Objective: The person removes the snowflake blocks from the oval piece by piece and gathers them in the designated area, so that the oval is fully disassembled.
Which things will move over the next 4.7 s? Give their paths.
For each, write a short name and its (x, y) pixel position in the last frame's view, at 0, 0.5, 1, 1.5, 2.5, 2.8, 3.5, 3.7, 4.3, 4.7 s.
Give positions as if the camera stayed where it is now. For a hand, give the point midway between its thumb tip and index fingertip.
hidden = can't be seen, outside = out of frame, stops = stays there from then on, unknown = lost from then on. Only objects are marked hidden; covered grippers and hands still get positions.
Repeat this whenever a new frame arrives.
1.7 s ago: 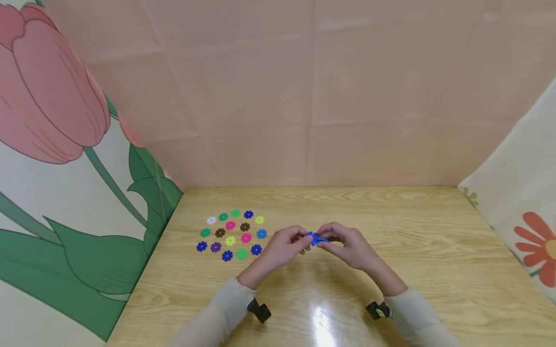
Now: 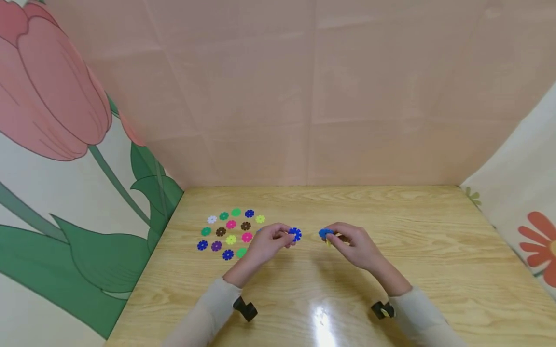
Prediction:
dark blue snowflake block: (295, 234) (270, 239) (240, 247) (216, 253) (208, 259) stops
light blue snowflake block: (326, 233) (326, 233) (328, 236) (327, 237) (325, 238) (323, 236) (319, 235) (317, 236) stops
left hand: (305, 234) (278, 239) (247, 247) (222, 254) (219, 250) (246, 239) (312, 235) (321, 235) (325, 240) (328, 240)

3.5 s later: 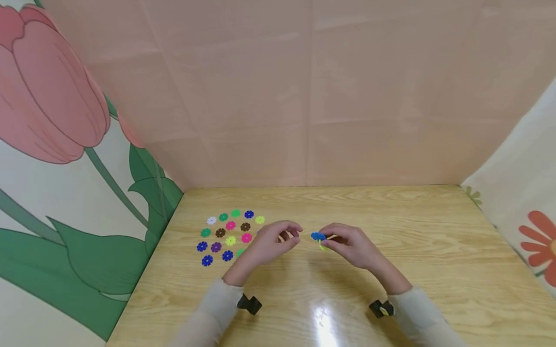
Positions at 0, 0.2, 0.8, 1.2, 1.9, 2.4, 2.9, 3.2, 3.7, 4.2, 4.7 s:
light blue snowflake block: (318, 236) (316, 237) (312, 238) (312, 238) (307, 232) (296, 239) (269, 244) (258, 251) (258, 263) stops
yellow snowflake block: (321, 246) (319, 246) (320, 241) (321, 241) (323, 242) (322, 237) (313, 231) (303, 224) (288, 221) (280, 222) (275, 222)
left hand: (311, 236) (319, 236) (324, 241) (326, 241) (323, 236) (308, 240) (278, 242) (268, 250) (269, 262) stops
right hand: (330, 241) (330, 242) (329, 240) (330, 241) (333, 241) (333, 236) (325, 229) (316, 223) (300, 219) (293, 220) (287, 221)

